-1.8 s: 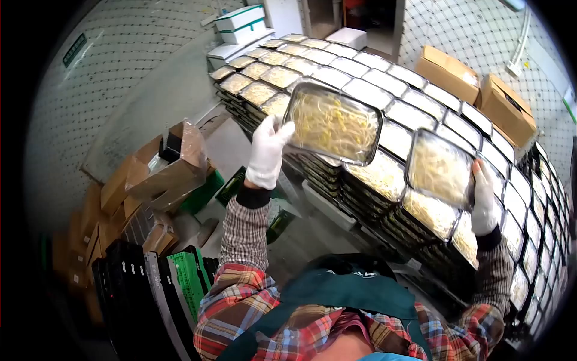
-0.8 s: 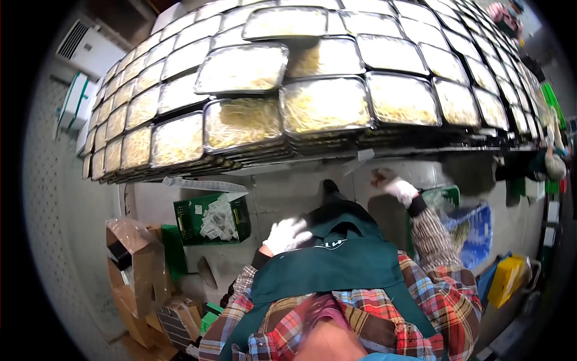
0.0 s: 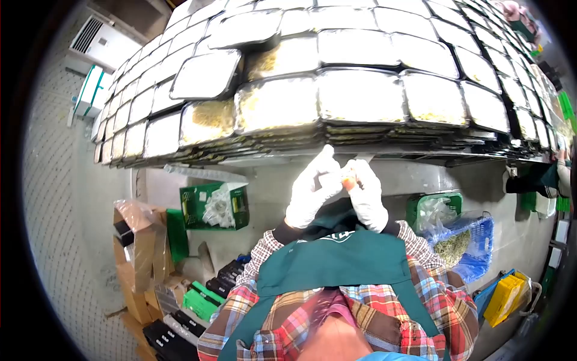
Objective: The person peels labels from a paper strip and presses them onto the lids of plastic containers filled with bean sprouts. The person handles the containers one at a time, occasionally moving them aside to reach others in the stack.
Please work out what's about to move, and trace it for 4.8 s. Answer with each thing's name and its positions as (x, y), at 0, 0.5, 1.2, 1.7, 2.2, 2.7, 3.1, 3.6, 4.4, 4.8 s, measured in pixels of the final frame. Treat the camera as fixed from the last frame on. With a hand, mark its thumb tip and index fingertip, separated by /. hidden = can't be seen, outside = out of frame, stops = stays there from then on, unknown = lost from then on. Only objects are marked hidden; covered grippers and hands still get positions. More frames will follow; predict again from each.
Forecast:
paper label strip: (353, 164) (426, 151) (488, 154) (492, 131) (503, 126) (502, 138) (493, 126) (500, 114) (472, 101) (494, 95)
white printed label: hidden hidden (534, 123) (496, 117) (499, 120) stops
white printed label: hidden hidden hidden hidden hidden (508, 81) (485, 80) (492, 80) stops
left hand: (338, 186)/(333, 158) (434, 171)/(434, 153) (486, 152)/(488, 144) (497, 129)/(498, 117) (505, 123)/(503, 118) (500, 132)/(503, 126) (493, 117)/(493, 114) (500, 99)/(499, 89) (485, 100)/(479, 90) (500, 81)/(492, 62)
right hand: (344, 180)/(345, 173) (439, 163)/(440, 163) (542, 128)/(538, 123) (502, 114)/(505, 115) (514, 133)/(512, 121) (514, 81)/(511, 81) (489, 78)/(497, 76) (512, 101)/(517, 91) (469, 40)/(474, 30) (512, 79)/(514, 67)

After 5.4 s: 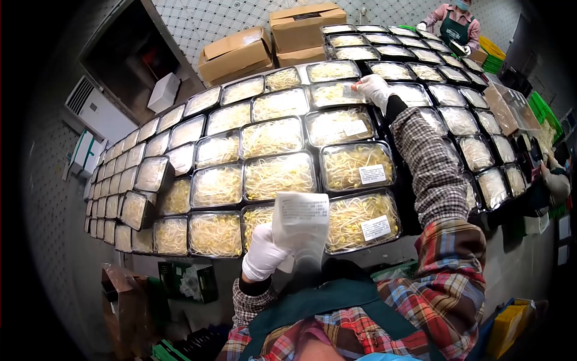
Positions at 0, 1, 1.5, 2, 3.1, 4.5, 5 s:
paper label strip: (302, 227) (304, 229) (286, 229) (290, 222) (275, 251) (220, 300) (225, 296)
left hand: (305, 241)/(305, 225) (297, 197)/(295, 191) (280, 188)/(281, 185) (271, 186)/(274, 197) (276, 250)/(273, 235) (219, 297)/(218, 288) (222, 286)/(224, 281)
right hand: (350, 88)/(357, 90) (319, 75)/(313, 73) (276, 158)/(270, 157) (284, 184)/(282, 176) (351, 69)/(353, 59) (287, 239)/(290, 228) (231, 287)/(227, 285)

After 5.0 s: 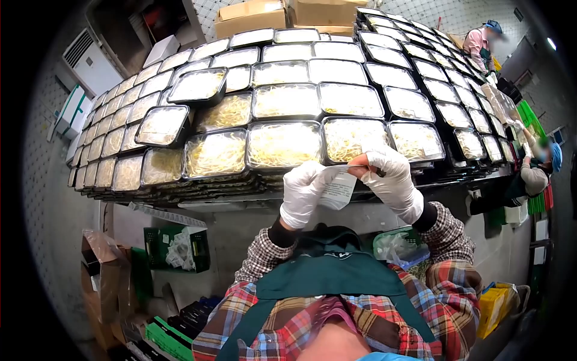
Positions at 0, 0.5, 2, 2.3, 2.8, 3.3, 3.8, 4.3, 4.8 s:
paper label strip: (337, 188) (338, 180) (318, 159) (318, 147) (326, 140) (307, 163) (300, 177) (249, 191) (213, 218)
white printed label: hidden hidden hidden hidden (338, 22) (347, 54) hidden hidden hidden
left hand: (334, 176)/(334, 171) (335, 182)/(336, 179) (301, 170)/(301, 157) (302, 155)/(298, 141) (330, 129)/(324, 121) (309, 162)/(306, 160) (303, 167)/(295, 149) (249, 185)/(250, 183) (205, 213)/(207, 200)
right hand: (353, 171)/(354, 164) (362, 99)/(369, 103) (349, 74)/(355, 63) (333, 111)/(310, 100) (347, 25)/(341, 22) (349, 54)/(355, 51) (314, 142)/(299, 131) (262, 169)/(253, 172) (298, 136)/(306, 137)

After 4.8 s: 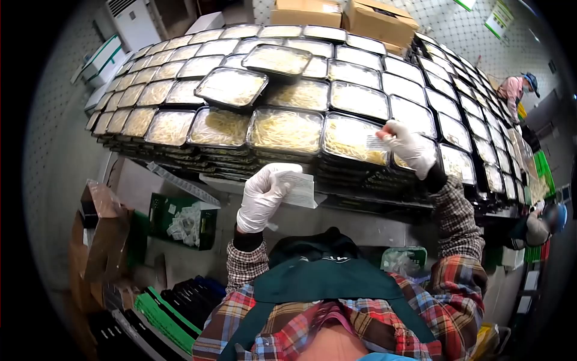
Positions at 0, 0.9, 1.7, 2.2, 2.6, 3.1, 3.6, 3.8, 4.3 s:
paper label strip: (298, 190) (357, 173) (340, 153) (335, 142) (321, 131) (353, 115) (338, 111) (339, 113) (359, 97)
white printed label: hidden (390, 107) (372, 106) stops
white printed label: hidden hidden hidden (378, 69) (366, 80) (371, 82) stops
left hand: (292, 182)/(294, 169) (355, 173)/(354, 166) (326, 148)/(332, 139) (324, 149)/(325, 145) (313, 139)/(310, 141) (339, 101)/(338, 96) (335, 105)/(334, 102) (335, 109)/(332, 100) (343, 80)/(339, 85)
right hand: (381, 134)/(386, 137) (402, 100)/(401, 97) (352, 143)/(344, 130) (383, 66)/(383, 70) (368, 72)/(371, 74) (364, 89)/(364, 80) (372, 60)/(376, 62) (371, 61)/(374, 56) (367, 70)/(365, 61)

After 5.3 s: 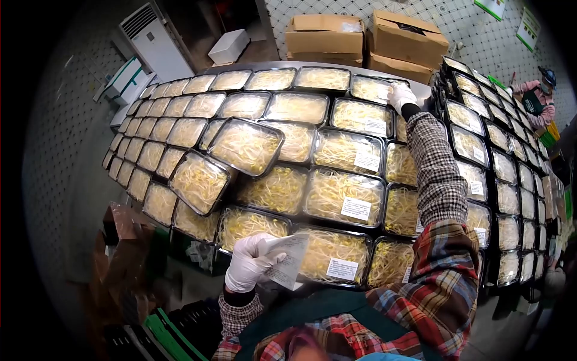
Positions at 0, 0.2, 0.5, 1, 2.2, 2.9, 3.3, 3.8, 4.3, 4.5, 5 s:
black tray of bean sprouts: (246, 146) (246, 146) (246, 146) (246, 146) (246, 146) (246, 146) (246, 146) (246, 146) (246, 146) (233, 146) (156, 193)
paper label strip: (287, 259) (276, 246) (269, 249) (274, 261) (262, 251) (263, 267) (251, 271) (211, 273) (212, 271) (211, 267) (175, 265)
white printed label: hidden hidden hidden (329, 78) (323, 90) (323, 90) hidden hidden hidden hidden hidden
white printed label: hidden hidden hidden hidden (306, 109) (304, 120) (304, 120) hidden hidden hidden hidden
white printed label: hidden hidden hidden hidden hidden hidden hidden hidden (231, 160) (226, 162) (163, 202)
left hand: (284, 253)/(263, 261) (273, 238)/(271, 221) (265, 226)/(253, 215) (266, 260)/(265, 258) (262, 258)/(261, 239) (263, 246)/(255, 230) (242, 247)/(242, 248) (213, 257)/(216, 248) (209, 270)/(216, 259) (206, 264)/(213, 255) (171, 253)/(170, 246)
right hand: (389, 93)/(392, 85) (325, 115)/(321, 112) (281, 213)/(270, 204) (333, 74)/(338, 74) (306, 106)/(311, 98) (278, 239)/(260, 230) (239, 252)/(230, 234) (213, 255)/(205, 251) (241, 148)/(256, 149) (243, 157)/(254, 151) (181, 254)/(171, 251)

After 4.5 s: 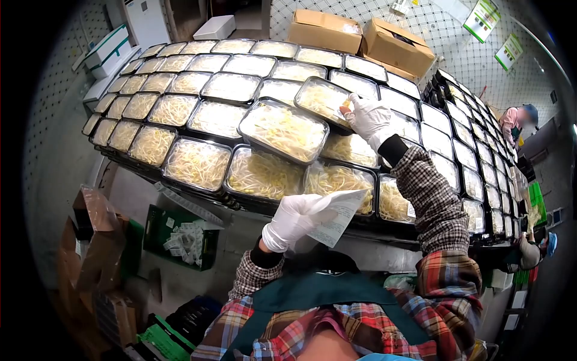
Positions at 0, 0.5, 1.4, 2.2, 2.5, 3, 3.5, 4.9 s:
black tray of bean sprouts: (283, 131) (283, 131) (280, 132) (284, 126) (437, 153) (476, 190) stops
black tray of bean sprouts: (326, 101) (331, 108) (327, 106) (311, 89) (442, 112) (472, 160) stops
paper label strip: (334, 217) (328, 210) (264, 214) (275, 183) (334, 261) (408, 232) (370, 248) (339, 232)
white printed label: (339, 110) (351, 118) hidden hidden hidden hidden hidden hidden
white printed label: hidden hidden (294, 139) (291, 132) (450, 159) hidden hidden hidden
left hand: (332, 214)/(334, 203) (324, 193)/(322, 184) (264, 210)/(264, 201) (269, 169)/(268, 163) (327, 254)/(325, 238) (403, 229)/(406, 208) (360, 238)/(353, 233) (333, 229)/(341, 218)
right hand: (346, 110)/(355, 107) (339, 193)/(342, 183) (321, 136)/(319, 121) (338, 103)/(341, 100) (464, 127)/(463, 124) (478, 174)/(483, 161) (388, 234)/(392, 232) (385, 145)/(384, 147)

